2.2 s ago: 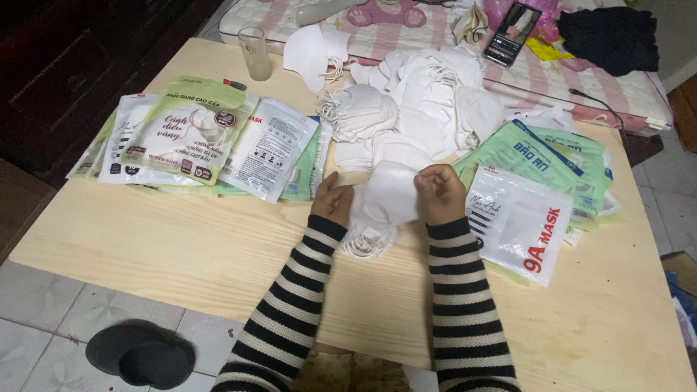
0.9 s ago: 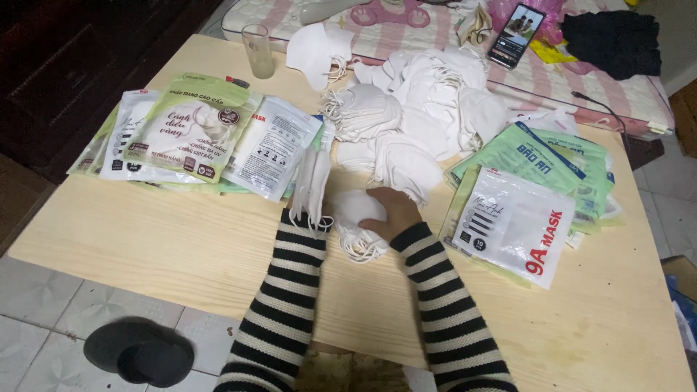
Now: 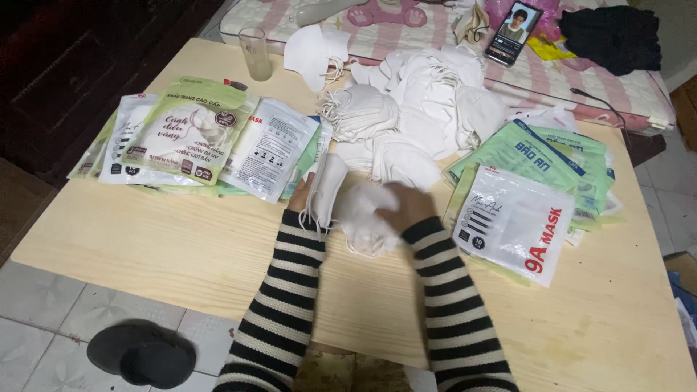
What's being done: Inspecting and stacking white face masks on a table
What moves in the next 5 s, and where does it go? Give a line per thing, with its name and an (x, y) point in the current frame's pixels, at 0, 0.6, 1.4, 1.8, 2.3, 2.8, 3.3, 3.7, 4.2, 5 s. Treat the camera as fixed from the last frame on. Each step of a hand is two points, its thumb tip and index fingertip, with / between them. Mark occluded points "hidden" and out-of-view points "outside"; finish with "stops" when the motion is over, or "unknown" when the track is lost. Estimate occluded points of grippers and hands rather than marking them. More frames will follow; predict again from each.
bundle of white face masks: (326, 191) (363, 207) (373, 218) (333, 185) (335, 185) (343, 189) (361, 213) (361, 216) (365, 215) (371, 224)
left hand: (312, 172)/(317, 171) (337, 181)/(341, 179) (359, 190)/(363, 184) (308, 164)/(316, 163) (307, 167)/(315, 166) (319, 175)/(320, 175) (342, 185)/(350, 181) (347, 188)/(353, 184) (338, 182)/(345, 177) (354, 190)/(360, 199)
right hand: (370, 213)/(379, 187) (422, 179)/(430, 170) (380, 196)/(382, 193) (369, 201)/(366, 187) (353, 231)/(359, 224) (415, 172)/(425, 161) (358, 202)/(372, 171) (364, 199)/(376, 191) (376, 203)/(386, 193) (378, 203)/(385, 197)

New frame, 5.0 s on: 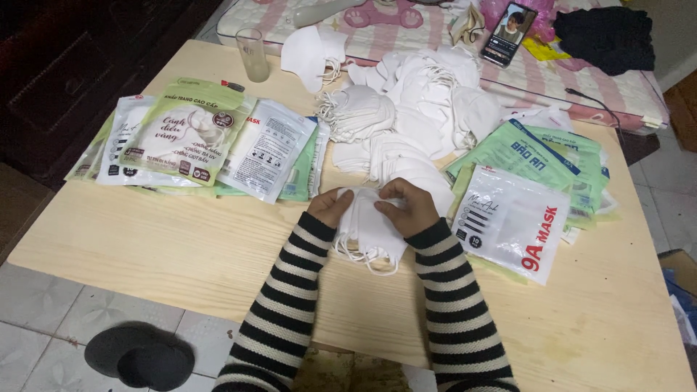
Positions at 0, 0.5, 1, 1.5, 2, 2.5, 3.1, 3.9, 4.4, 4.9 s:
bundle of white face masks: (368, 224) (368, 225) (366, 225) (363, 219) (355, 214) (365, 218) (369, 222) (360, 226) (368, 224) (368, 224)
white face mask: hidden hidden hidden hidden hidden hidden (413, 184) (402, 196) (375, 216) hidden
left hand: (351, 191)/(357, 199) (349, 188)/(356, 198) (352, 188)/(356, 197) (338, 184)/(342, 191) (335, 182)/(340, 189) (351, 192)/(351, 186) (351, 198)/(352, 176) (345, 183)/(353, 187) (351, 192)/(353, 191) (355, 193)/(354, 194)
right hand: (375, 204)/(382, 197) (373, 202)/(379, 192) (369, 201)/(374, 186) (382, 206)/(386, 189) (408, 193)/(413, 181) (398, 185)/(400, 181) (413, 204)/(432, 172) (419, 182)/(427, 171) (414, 181)/(414, 178) (415, 199)/(434, 178)

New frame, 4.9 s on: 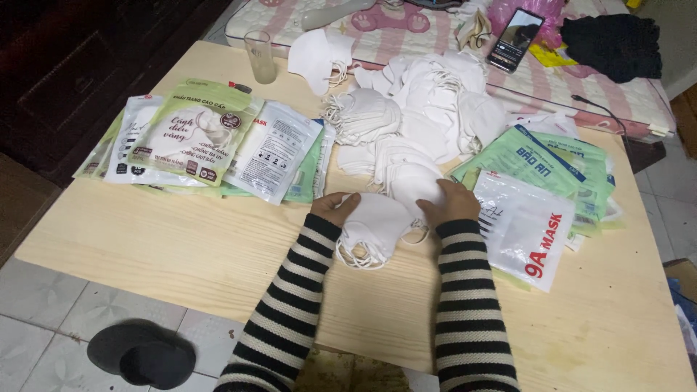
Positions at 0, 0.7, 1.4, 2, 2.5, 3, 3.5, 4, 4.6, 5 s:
white face mask: (417, 188) (395, 202) (382, 212) hidden hidden hidden hidden hidden hidden hidden
white face mask: hidden hidden hidden (420, 184) (417, 185) (395, 211) (382, 215) hidden hidden hidden
white face mask: hidden hidden hidden hidden hidden hidden hidden (417, 183) (417, 184) (430, 176)
right hand: (419, 203)/(438, 182) (413, 193)/(418, 186) (415, 183)/(415, 182) (423, 197)/(449, 169) (436, 182)/(443, 181) (411, 197)/(418, 185) (417, 185)/(424, 182) (416, 199)/(448, 167) (429, 194)/(446, 176) (460, 172)/(459, 169)

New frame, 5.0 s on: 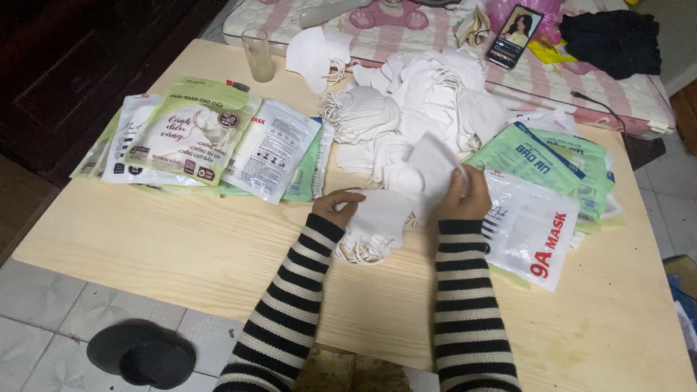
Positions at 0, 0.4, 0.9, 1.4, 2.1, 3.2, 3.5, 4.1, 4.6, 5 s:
white face mask: (429, 174) (390, 204) (382, 211) hidden hidden hidden hidden hidden hidden hidden
white face mask: hidden hidden hidden (414, 181) (412, 181) (385, 214) (377, 216) hidden hidden hidden
left hand: (356, 203)/(363, 197) (352, 183)/(358, 186) (357, 194)/(357, 192) (358, 195)/(358, 192) (357, 195)/(357, 193) (352, 190)/(355, 191) (360, 197)/(359, 193) stops
right hand: (459, 170)/(457, 167) (412, 189)/(414, 185) (422, 183)/(427, 175) (425, 193)/(442, 172) (419, 188)/(433, 169) (401, 195)/(405, 187) (391, 199)/(394, 194) (423, 190)/(442, 168) (421, 192)/(436, 178) (418, 196)/(435, 183)

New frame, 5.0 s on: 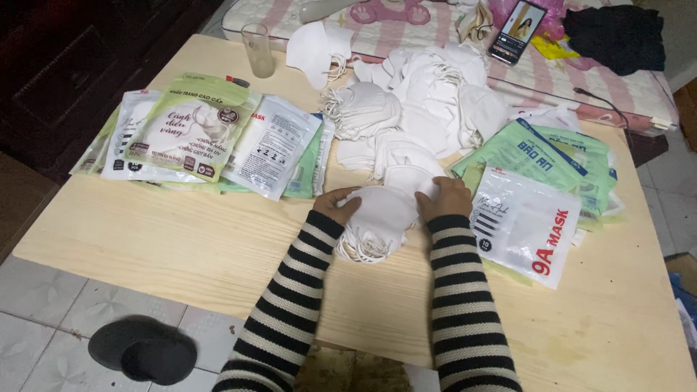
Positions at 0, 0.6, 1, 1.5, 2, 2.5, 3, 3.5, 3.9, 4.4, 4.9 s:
bundle of white face masks: (377, 222) (376, 223) (378, 221) (370, 231) (367, 230) (371, 227) (371, 222) (372, 220) (367, 234) (364, 238) (361, 223)
white face mask: (411, 182) (411, 183) (434, 168) (379, 209) (382, 213) (374, 216) hidden hidden hidden hidden hidden
white face mask: hidden hidden hidden hidden hidden (412, 182) (409, 185) (432, 168) (376, 205) (360, 195) (306, 182)
left hand: (361, 199)/(359, 189) (362, 201)/(359, 191) (357, 197)/(359, 180) (357, 180)/(361, 183) (333, 169)/(359, 184) (366, 191)/(363, 188) (354, 191)/(354, 189) (345, 185)/(351, 179) (341, 183)/(349, 178) (336, 174)/(342, 179) (324, 165)/(307, 172)
right hand: (419, 195)/(436, 182) (424, 195)/(429, 195) (455, 170)/(460, 169) (401, 206)/(403, 203) (394, 204)/(394, 202) (394, 210)/(397, 208) (416, 196)/(439, 170) (468, 162)/(476, 164) (397, 184)/(404, 178) (390, 182)/(398, 184) (361, 219)/(375, 189)

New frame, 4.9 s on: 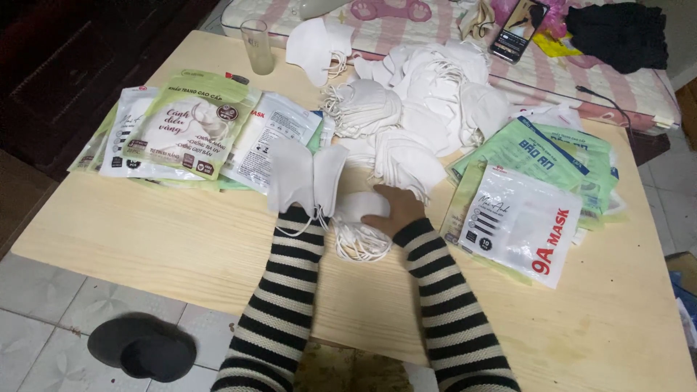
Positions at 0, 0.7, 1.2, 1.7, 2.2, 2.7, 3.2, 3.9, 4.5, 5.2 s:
bundle of white face masks: (362, 222) (393, 191) hidden hidden hidden hidden hidden hidden hidden hidden
white face mask: (306, 180) (335, 194) (372, 207) (371, 209) (359, 217) (358, 221) (367, 226) (372, 218) (360, 223) (369, 218)
white face mask: hidden hidden (417, 174) (417, 177) (383, 202) (379, 209) (371, 214) hidden hidden hidden
white face mask: hidden hidden hidden hidden hidden hidden hidden (422, 176) (385, 199) (375, 206)
left hand: (325, 163)/(307, 170) (349, 175)/(340, 188) (344, 183)/(352, 174) (342, 186)/(349, 184) (346, 184)/(353, 183) (337, 182)/(345, 179) (357, 191)/(360, 188) (353, 190)/(357, 189) (346, 186)/(351, 186) (354, 188)/(358, 189)
right hand: (362, 217)/(375, 187) (404, 189)/(418, 176) (419, 185)/(442, 160) (432, 175)/(436, 172) (390, 189)/(394, 188) (390, 191)/(391, 192) (377, 193)/(381, 194) (423, 193)/(444, 171) (405, 188)/(410, 182) (399, 177)/(406, 175)

